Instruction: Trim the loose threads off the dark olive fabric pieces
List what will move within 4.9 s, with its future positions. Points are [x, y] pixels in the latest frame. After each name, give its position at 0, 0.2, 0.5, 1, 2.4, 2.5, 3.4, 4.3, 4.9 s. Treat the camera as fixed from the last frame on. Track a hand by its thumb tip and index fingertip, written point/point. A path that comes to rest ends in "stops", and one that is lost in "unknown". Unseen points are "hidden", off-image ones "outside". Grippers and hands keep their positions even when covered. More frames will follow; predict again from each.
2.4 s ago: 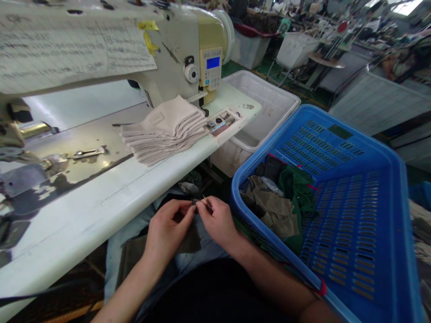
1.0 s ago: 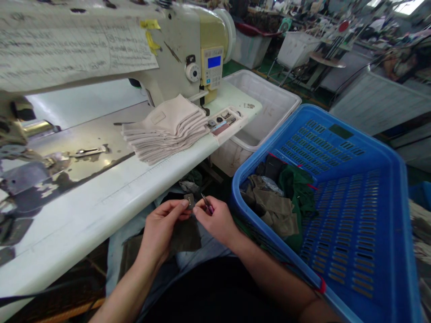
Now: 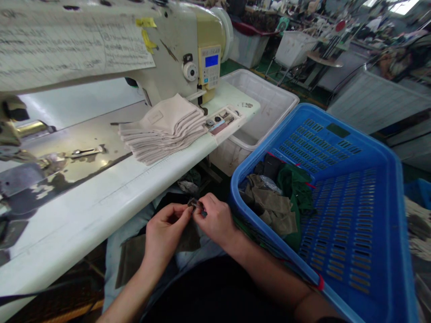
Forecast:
small metal thread snips: [201, 209] [217, 201] [201, 208] [199, 206] [212, 195] [213, 196] [198, 223] [196, 218] [203, 213]
small dark fabric label: [193, 204] [182, 201] [187, 201] [187, 202] [194, 198] [196, 200] hidden hidden hidden
dark olive fabric piece: [160, 246] [160, 246] [160, 246] [160, 246] [160, 246] [160, 246] [160, 246] [157, 253] [177, 246]
left hand: [193, 209]/[191, 211] [185, 204]/[183, 208] [189, 205]/[185, 209] [189, 206]/[186, 210] [199, 211]/[197, 210] [198, 213]/[196, 208] unknown
right hand: [201, 207]/[198, 210] [208, 198]/[206, 202] [197, 205]/[194, 208] [197, 206]/[195, 206] [200, 196]/[202, 203] [199, 198]/[201, 206] [187, 228]/[187, 225] [189, 222]/[184, 217] [188, 220]/[183, 221]

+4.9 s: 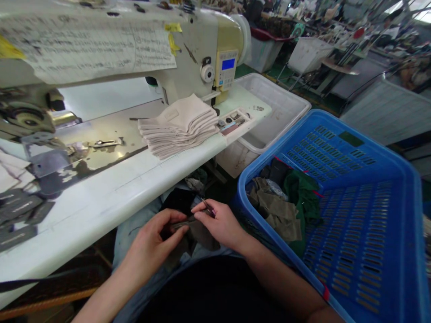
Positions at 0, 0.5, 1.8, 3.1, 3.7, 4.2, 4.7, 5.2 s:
small metal thread snips: [209, 209] [203, 220] [197, 217] [193, 207] [191, 207] [191, 197] [176, 215] [187, 219]
dark olive fabric piece: [191, 233] [178, 243] [179, 246] [179, 243] [179, 245] [181, 240] [175, 244] [176, 245]
left hand: [185, 226]/[185, 224] [163, 250]/[166, 245] [178, 222]/[178, 232] [175, 215]/[173, 229] [174, 216]/[173, 231] [171, 217]/[176, 227] [168, 213]/[173, 222] [170, 214]/[175, 221]
right hand: [195, 215]/[190, 215] [190, 218]/[186, 220] [180, 220]/[178, 222] [176, 211]/[178, 215] [175, 210]/[178, 215] [173, 206]/[179, 214] [179, 216]/[174, 214] [177, 221]/[174, 216]

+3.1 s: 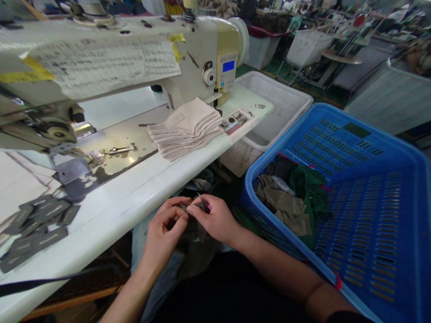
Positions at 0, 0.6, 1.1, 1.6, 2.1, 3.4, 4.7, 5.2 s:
small metal thread snips: [203, 204] [202, 204] [201, 196] [190, 212] [199, 215] [190, 212] [195, 210] [200, 214]
left hand: [188, 212]/[187, 225] [187, 213]/[187, 227] [184, 214]/[189, 224] [181, 211]/[186, 219] [183, 211]/[189, 218] [185, 214]/[189, 219] [188, 214]/[192, 221] [192, 220]/[196, 223]
right hand: [188, 208]/[191, 212] [188, 207]/[190, 212] [185, 205]/[190, 212] [192, 213]/[187, 211] [190, 217]/[187, 213] [191, 216]/[188, 216] [194, 209]/[196, 214] [197, 216]/[193, 216]

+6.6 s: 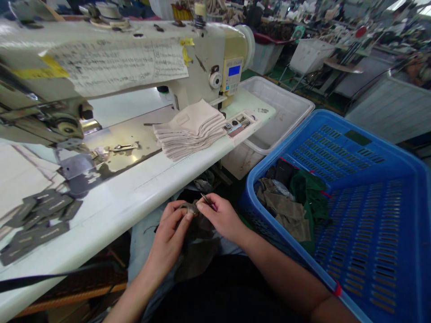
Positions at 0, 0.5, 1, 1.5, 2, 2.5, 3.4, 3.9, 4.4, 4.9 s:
small metal thread snips: [208, 202] [197, 213] [196, 214] [196, 213] [208, 215] [208, 212] [201, 208] [196, 216] [196, 217] [206, 210]
left hand: [192, 213]/[196, 219] [189, 212]/[192, 218] [191, 212]/[193, 221] [192, 213]/[194, 220] [193, 214]/[195, 220] [190, 219]/[190, 231] [190, 218]/[191, 225] [193, 220]/[196, 226] stops
right hand: [198, 205]/[199, 206] [200, 213]/[196, 215] [200, 214]/[196, 217] [200, 213]/[200, 220] [197, 215]/[202, 220] [195, 215]/[197, 216] [200, 208]/[201, 208] [196, 212]/[198, 220] [195, 213]/[197, 219] [195, 212]/[199, 210]

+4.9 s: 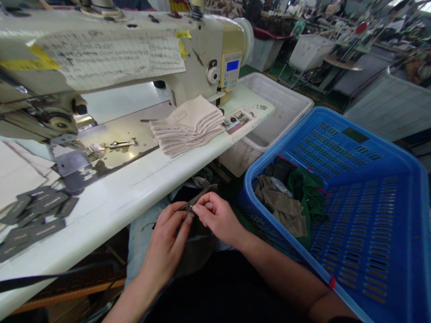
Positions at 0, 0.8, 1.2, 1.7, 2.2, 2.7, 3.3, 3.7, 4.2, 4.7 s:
small metal thread snips: [204, 206] [200, 207] [200, 198] [192, 206] [191, 207] [193, 207] [193, 207] [193, 207] [200, 206] [198, 206]
left hand: [191, 219]/[195, 220] [188, 214]/[190, 228] [185, 209]/[188, 216] [186, 211]/[192, 214] [185, 212]/[191, 215] [188, 215]/[194, 216] [188, 214]/[193, 213] [189, 214]/[193, 213] [190, 216]/[194, 212] [189, 218]/[193, 216]
right hand: [193, 208]/[197, 207] [190, 209]/[193, 210] [198, 202]/[195, 194] [191, 207]/[188, 204] [191, 206]/[188, 206] [194, 202]/[193, 209] [195, 203]/[192, 209] [196, 203]/[193, 209] [191, 206]/[193, 208] [189, 209]/[192, 204]

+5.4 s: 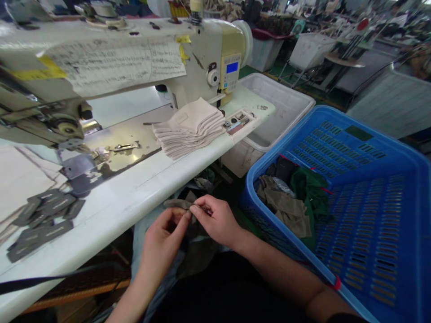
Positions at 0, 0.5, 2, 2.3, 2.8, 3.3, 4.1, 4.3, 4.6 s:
small metal thread snips: [205, 209] [204, 197] [193, 210] [203, 201] [195, 216] [210, 195] [189, 216] [188, 218] [189, 220]
dark olive fabric piece: [193, 233] [190, 223] [193, 227] [192, 226] [187, 227] [195, 219] [193, 237] [192, 240] [192, 242]
left hand: [192, 214]/[187, 219] [191, 211]/[185, 221] [190, 216]/[191, 223] [188, 215]/[188, 222] [190, 221]/[191, 231] [189, 213]/[193, 219] [186, 220]/[190, 229] [185, 223]/[190, 233] [185, 226]/[190, 230]
right hand: [192, 207]/[193, 211] [196, 198]/[200, 199] [194, 207]/[191, 206] [197, 201]/[199, 201] [182, 219]/[186, 220] [200, 194]/[206, 202] [192, 213]/[186, 215] [190, 216]/[185, 216] [190, 217]/[187, 220]

